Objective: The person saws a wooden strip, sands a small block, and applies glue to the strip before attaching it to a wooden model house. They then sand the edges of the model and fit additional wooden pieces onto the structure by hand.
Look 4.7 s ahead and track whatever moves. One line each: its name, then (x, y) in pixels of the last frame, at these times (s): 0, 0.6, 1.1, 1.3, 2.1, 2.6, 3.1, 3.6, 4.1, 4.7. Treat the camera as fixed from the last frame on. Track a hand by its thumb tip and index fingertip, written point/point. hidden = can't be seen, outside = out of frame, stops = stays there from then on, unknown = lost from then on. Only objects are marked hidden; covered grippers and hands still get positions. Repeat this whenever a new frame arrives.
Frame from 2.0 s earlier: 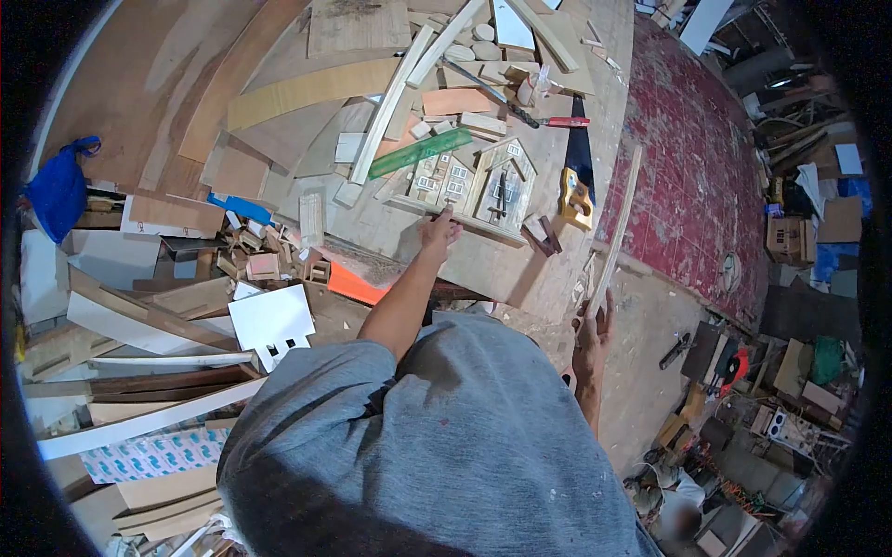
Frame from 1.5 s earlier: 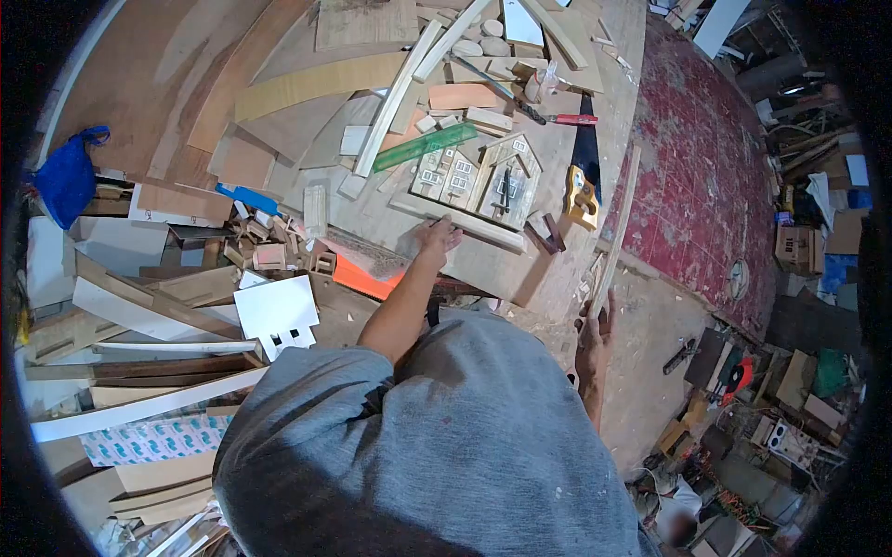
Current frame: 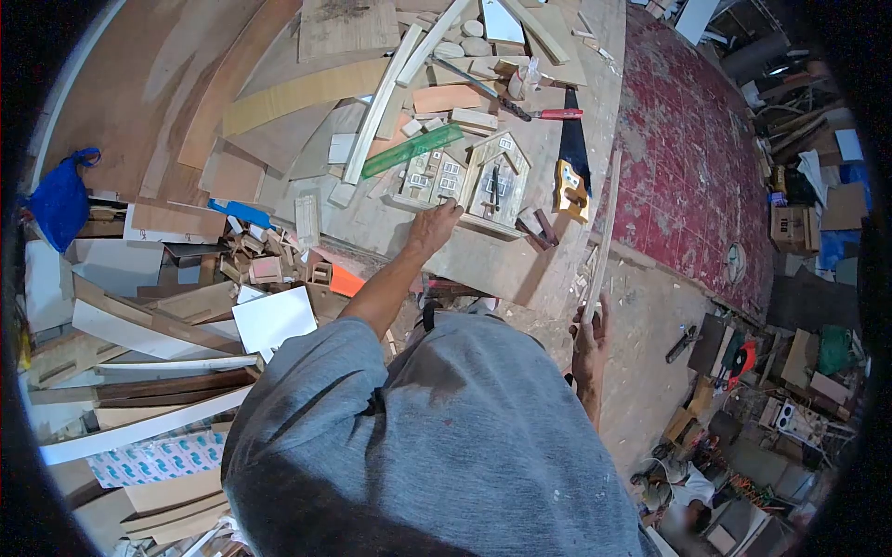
long wooden strip: (606, 237) (599, 246) (610, 242) (611, 210) (582, 118) stops
left hand: (448, 218)/(453, 214) (463, 222)/(453, 211) (446, 206)/(446, 217) (445, 206)/(444, 218) (448, 211)/(448, 219) (413, 211)/(398, 186) (399, 206)/(402, 186) (398, 206)/(397, 187) stops
right hand: (584, 316)/(601, 293) (577, 321)/(597, 301) (583, 318)/(602, 298) (591, 281)/(611, 260) (559, 161)/(576, 143) (537, 240)/(543, 216) (519, 235)/(521, 230) (515, 234)/(518, 230) (517, 233)/(521, 224) (531, 243)/(539, 234)

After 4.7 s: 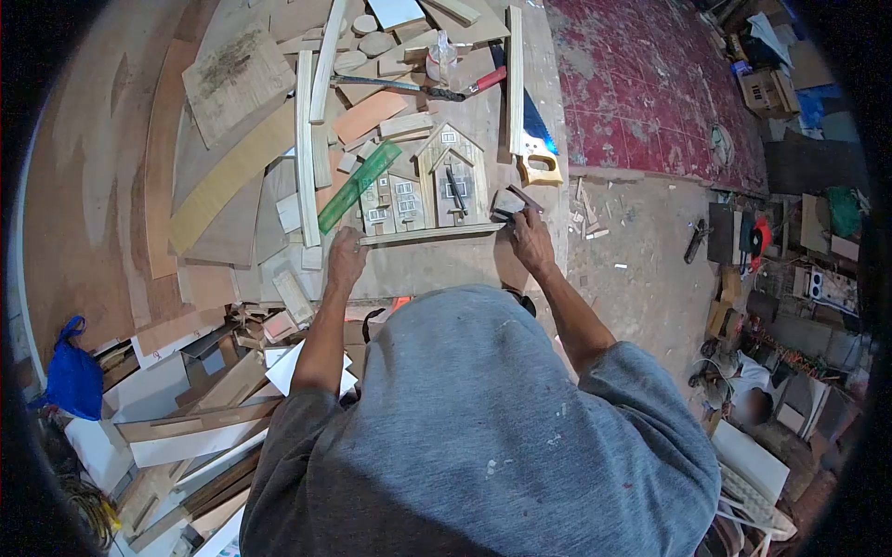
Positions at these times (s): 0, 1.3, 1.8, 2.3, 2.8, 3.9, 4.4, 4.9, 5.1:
left hand: (366, 248)/(363, 236) (364, 248)/(366, 223) (363, 247)/(367, 224) (361, 247)/(366, 225) (404, 263)/(393, 259) (428, 233)/(419, 240) (424, 234)/(427, 237) (197, 457)/(195, 448) unknown
right hand: (511, 231)/(516, 220) (489, 229)/(487, 215) (490, 230)/(483, 221) (488, 228)/(484, 219) (494, 242)/(492, 211) (452, 134)/(441, 120) (463, 130)/(453, 105) (573, 234)/(577, 217) (569, 247)/(574, 235)

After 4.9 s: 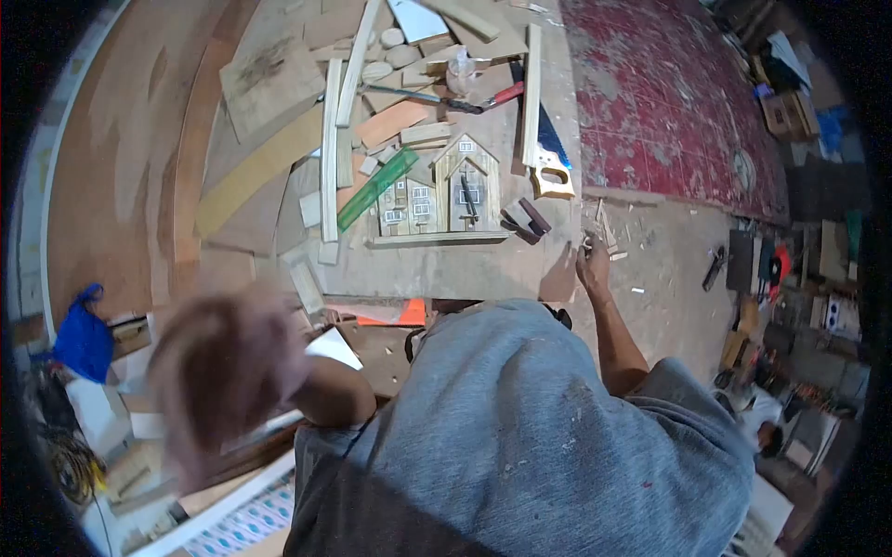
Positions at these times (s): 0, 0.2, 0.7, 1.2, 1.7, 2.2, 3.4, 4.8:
long wooden strip: (531, 95) (531, 95) (531, 95) (531, 95) (532, 80) (587, 101) (294, 218) (533, 199)
dark red sanding block: (525, 220) (525, 220) (525, 220) (525, 220) (525, 220) (525, 220) (515, 213) (518, 118)
right hand: (581, 246)/(586, 229) (577, 260)/(583, 248) (584, 262)/(590, 250) (545, 147)/(555, 144) (519, 131)/(533, 125) (602, 159)/(596, 150) (528, 226)/(510, 205) (556, 276)/(560, 244)

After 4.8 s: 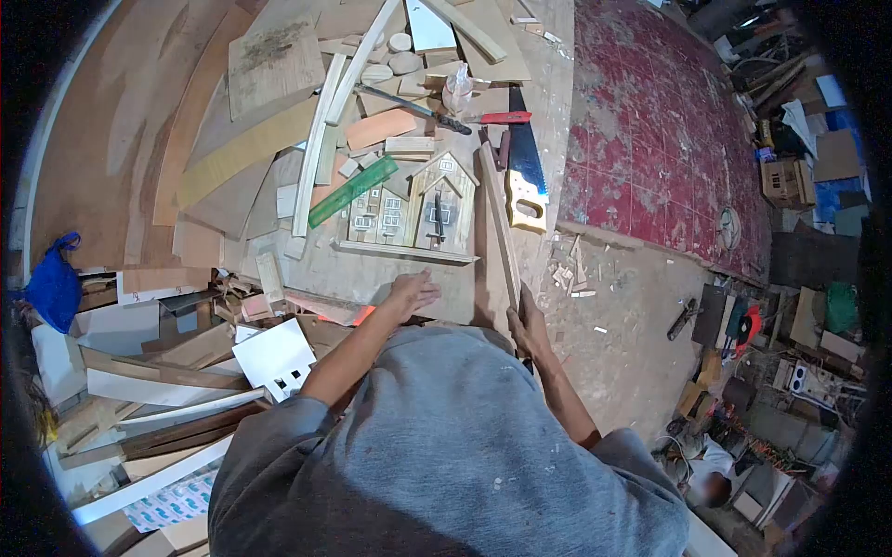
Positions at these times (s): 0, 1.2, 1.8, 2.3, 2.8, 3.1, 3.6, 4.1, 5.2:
long wooden strip: (502, 230) (486, 159) stops
left hand: (432, 269)/(434, 281) (428, 255)/(428, 259) (431, 253)/(432, 258) (432, 257)/(429, 257) (432, 259)/(424, 257) (429, 255)/(428, 256) (415, 255)/(414, 259) (354, 243)/(337, 233) (356, 244)/(341, 235)
right hand: (512, 309)/(521, 277) (480, 210)/(485, 210) (472, 196)/(486, 202) (472, 203)/(481, 215) (469, 215)/(480, 219) stops

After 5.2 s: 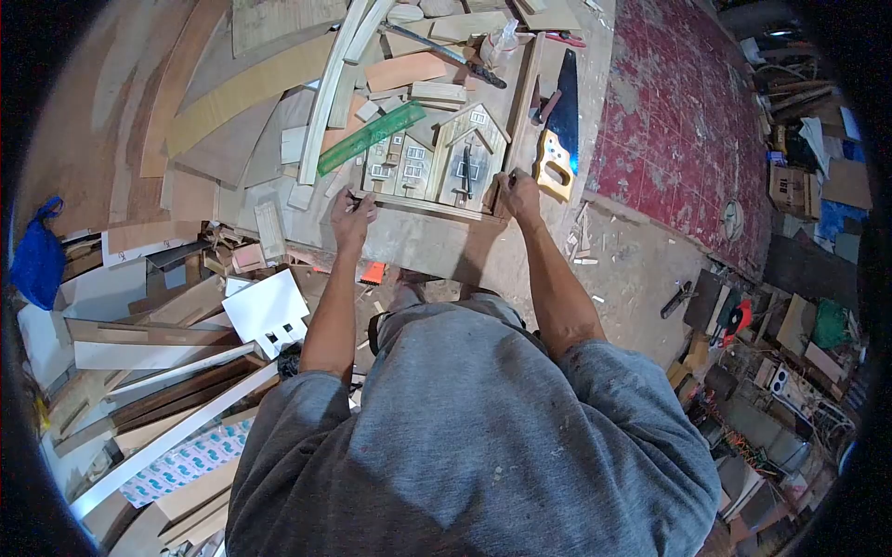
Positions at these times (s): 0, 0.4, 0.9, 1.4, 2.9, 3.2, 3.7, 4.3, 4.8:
long wooden strip: (325, 88) (325, 88) (325, 88) (330, 75) (415, 64) (378, 50) (355, 71) stops
green plastic ruler: (371, 136) (371, 136) (371, 136) (371, 136) (330, 90) (326, 102) stops
flat wooden slat: (341, 99) (341, 99) (341, 99) hidden (358, 55) (356, 67) stops
left hand: (372, 196)/(354, 184) (373, 197)/(355, 184) (335, 191)/(318, 184) (328, 159)/(321, 150) (353, 135)/(358, 117) (323, 153)/(323, 139) (362, 201)/(347, 191) stops
right hand: (499, 174)/(511, 180) (500, 174)/(511, 182) (511, 173)/(524, 170) (526, 173)/(538, 170) (405, 122)/(409, 124) (366, 105)/(383, 103) (347, 128)/(365, 111) (346, 137)/(358, 120) (349, 135)/(361, 121)

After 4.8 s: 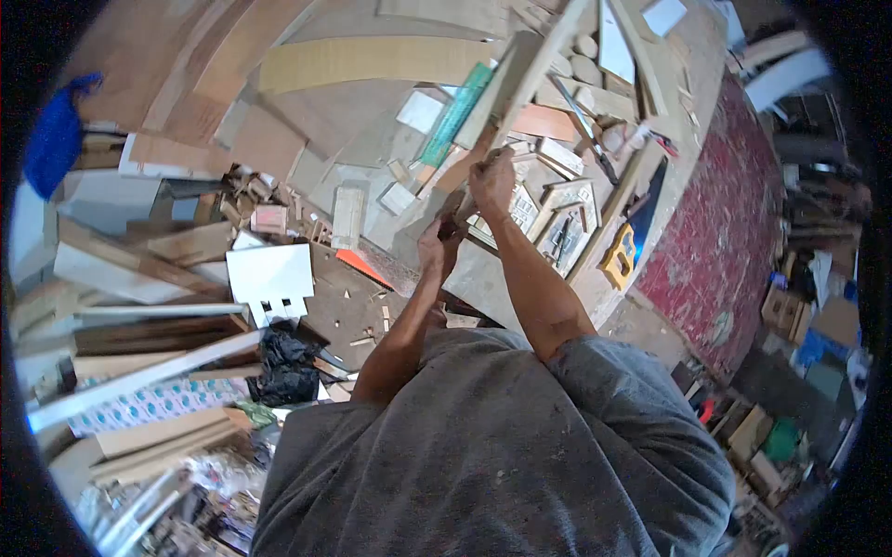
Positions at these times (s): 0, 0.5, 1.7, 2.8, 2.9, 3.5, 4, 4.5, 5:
short wooden strip: (493, 253) (493, 253) (493, 253) (493, 253) (493, 253) (510, 256) stops
left hand: (461, 228)/(454, 213) (448, 233)/(449, 223) (448, 214)/(460, 218) (444, 210)/(460, 212) (443, 211)/(458, 215) (459, 227)/(451, 214) stops
right hand: (476, 162)/(494, 155) (479, 153)/(500, 154) (485, 165)/(507, 158) (482, 176)/(507, 162) (481, 177)/(506, 162) (529, 219)/(536, 209) (566, 297)/(568, 287) (566, 296)/(568, 287) (562, 293)/(576, 278)

